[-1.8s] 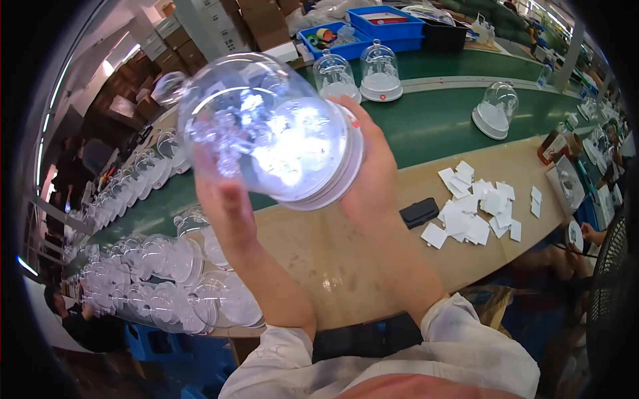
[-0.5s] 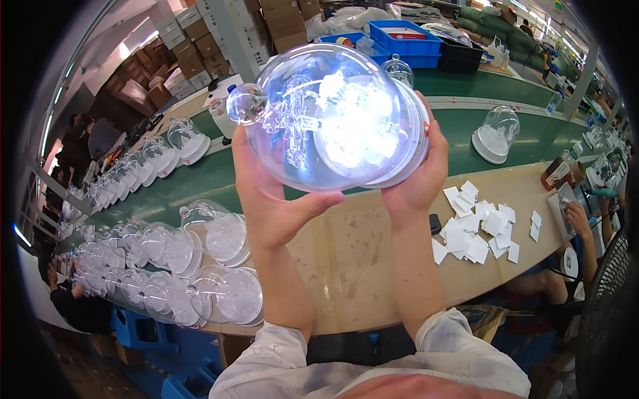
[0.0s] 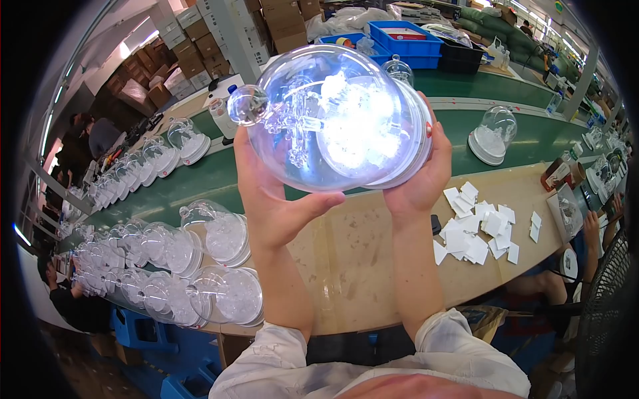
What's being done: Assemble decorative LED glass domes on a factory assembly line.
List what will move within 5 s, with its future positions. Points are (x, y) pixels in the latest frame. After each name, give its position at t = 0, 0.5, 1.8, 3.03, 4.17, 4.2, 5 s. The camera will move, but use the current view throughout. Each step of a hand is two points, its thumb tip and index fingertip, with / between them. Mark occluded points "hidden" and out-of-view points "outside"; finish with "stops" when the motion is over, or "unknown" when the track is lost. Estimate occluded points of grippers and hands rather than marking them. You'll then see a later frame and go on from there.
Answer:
clear LED dome with white base: (336, 119) hidden (282, 114) (305, 126) (241, 173) (235, 174) (241, 176)

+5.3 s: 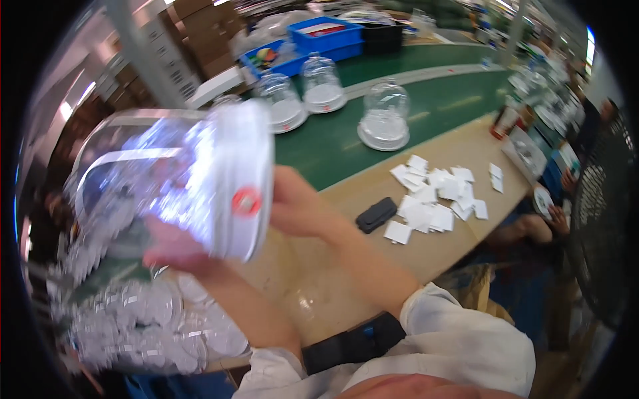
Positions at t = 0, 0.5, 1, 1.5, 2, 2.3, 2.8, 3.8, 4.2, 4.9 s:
clear LED dome with white base: (180, 180) (199, 158) (198, 159) (202, 159) (168, 183) (234, 132) (232, 132) (266, 136) (297, 139) (296, 143)
left hand: (163, 244)/(170, 166) (186, 207)/(166, 150) (190, 219)/(161, 153) (194, 225)/(161, 152) (221, 213)/(164, 148) (208, 220)/(163, 144) (208, 217)/(164, 139) (304, 196)/(214, 125) (319, 206)/(245, 118) (315, 214)/(228, 118)
right hand: (252, 194)/(246, 183) (268, 178)/(266, 153) (277, 166)/(271, 149) (285, 166)/(279, 145) unknown

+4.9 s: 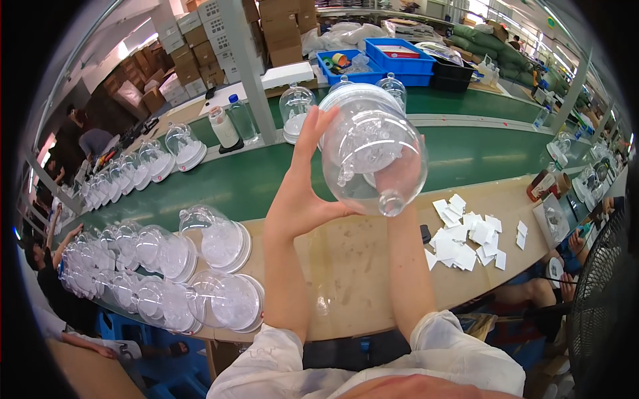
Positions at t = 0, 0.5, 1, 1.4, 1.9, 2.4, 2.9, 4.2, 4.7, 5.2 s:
clear LED dome with white base: (371, 148) (360, 141) (302, 137) (272, 153) (257, 166) stops
clear LED dome with white base: (410, 155) (410, 155) (410, 155) (410, 155) (410, 155) (410, 155) (364, 157) (327, 152) (247, 164) (235, 168)
white plastic battery cover: hidden hidden hidden hidden hidden hidden hidden (449, 199) (453, 203) (477, 160)
left hand: (368, 216)/(316, 105) (364, 203)/(293, 100) (311, 160)/(250, 119) (283, 155)/(234, 156) (283, 165)/(238, 161) (349, 158)/(329, 142) (346, 150)/(310, 136) (290, 132)/(346, 116) (244, 138)/(295, 103) (242, 136)/(290, 104)
right hand: (425, 134)/(391, 112) (430, 133)/(394, 116) (371, 134)/(335, 135) (370, 139)/(358, 134) (392, 134)/(377, 128) (456, 135)/(448, 126) (484, 143)/(477, 133) (449, 205)/(458, 195) (465, 201)/(467, 196) (492, 157)/(491, 149)

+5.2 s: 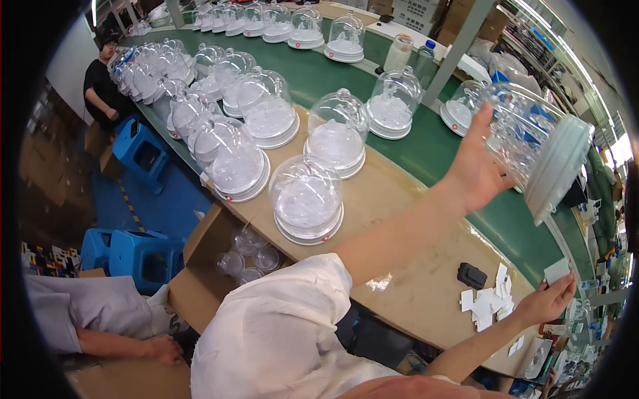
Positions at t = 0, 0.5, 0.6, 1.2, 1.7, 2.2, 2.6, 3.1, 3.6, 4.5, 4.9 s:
clear LED dome with white base: (534, 149) (531, 138) (535, 141) (553, 161) (592, 195) (595, 205) (566, 170) (534, 171) (577, 170) (600, 209) (606, 217)
white plastic battery cover: (557, 270) (541, 243) (543, 242) (553, 235) (551, 230) (557, 241) (543, 237) (579, 252) (561, 232) (559, 221) (559, 222)
left hand: (483, 101)/(515, 114) (462, 90)/(484, 107) (466, 93)/(482, 110) (468, 99)/(493, 120) (479, 98)/(513, 121) (481, 100)/(517, 123) (449, 91)/(504, 110) (477, 107)/(519, 120) (462, 100)/(501, 121) (490, 120)/(512, 134) (496, 127)/(515, 139)
right hand: (567, 278)/(569, 273) (540, 251)/(553, 249) (545, 250)/(557, 245) (559, 243)/(578, 230) (553, 243)/(558, 236) (561, 248)/(566, 239) (557, 244)/(568, 231) (578, 268)/(586, 245) (564, 262)/(563, 231) (559, 227)/(573, 225) (552, 224)/(571, 222)

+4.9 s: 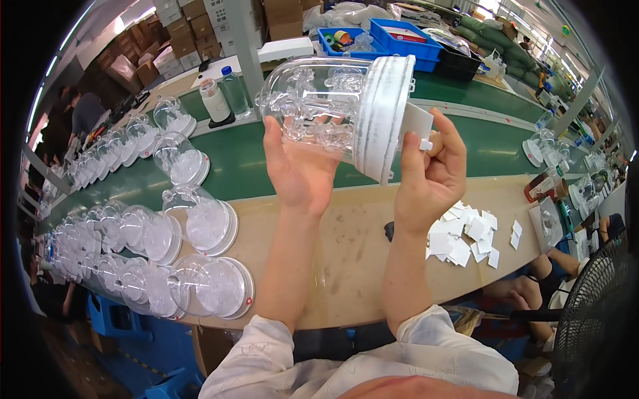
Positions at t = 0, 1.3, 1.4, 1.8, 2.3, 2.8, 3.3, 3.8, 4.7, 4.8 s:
clear LED dome with white base: (339, 110) (334, 113) (334, 113) (333, 107) (338, 101) (319, 100) (295, 98) (294, 94) (380, 119) (383, 135)
white plastic battery cover: (416, 127) (398, 129) (398, 127) hidden hidden hidden (336, 100) (333, 95) hidden hidden
left hand: (263, 117)/(308, 97) (255, 115)/(298, 94) (260, 114)/(296, 93) (336, 128)/(256, 108) (365, 144)/(259, 110) (298, 129)/(241, 109) (229, 124)/(260, 98) (219, 122)/(270, 93) (367, 220)/(287, 79) (361, 245)/(305, 83)
right hand: (409, 136)/(435, 112) (384, 157)/(410, 122) (386, 157)/(408, 125) (377, 128)/(395, 114) (392, 123)/(385, 113) (387, 126)/(371, 107) (441, 122)/(386, 95) (447, 134)/(406, 106) (435, 121)/(413, 98) (438, 120)/(415, 102)

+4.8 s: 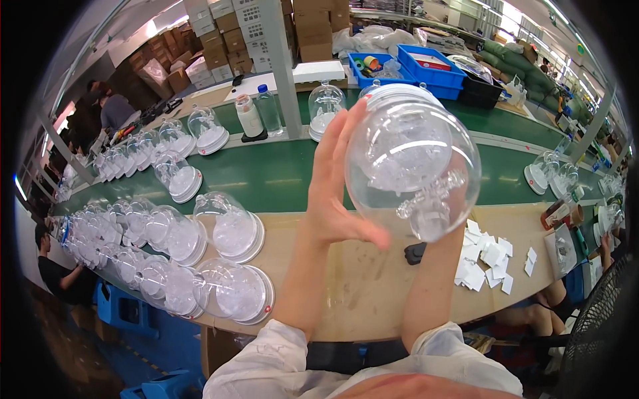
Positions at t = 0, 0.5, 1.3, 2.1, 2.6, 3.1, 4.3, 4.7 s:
clear LED dome with white base: (411, 162) (439, 177) (409, 196) (400, 190) (396, 181) (398, 179) (380, 124) (374, 124)
left hand: (386, 259)/(349, 111) (350, 214)/(375, 129) (318, 181)/(332, 125) (314, 166)/(334, 123) (312, 153)/(336, 119) (312, 134)/(332, 126) (326, 134)/(329, 124) (322, 135)/(326, 125)
right hand: (461, 149)/(441, 131) (465, 141)/(427, 121) (447, 140)/(424, 126) (448, 142)/(425, 137) (443, 149)/(426, 142) (442, 158)/(423, 143) (426, 152)/(403, 138) (421, 152)/(398, 137)

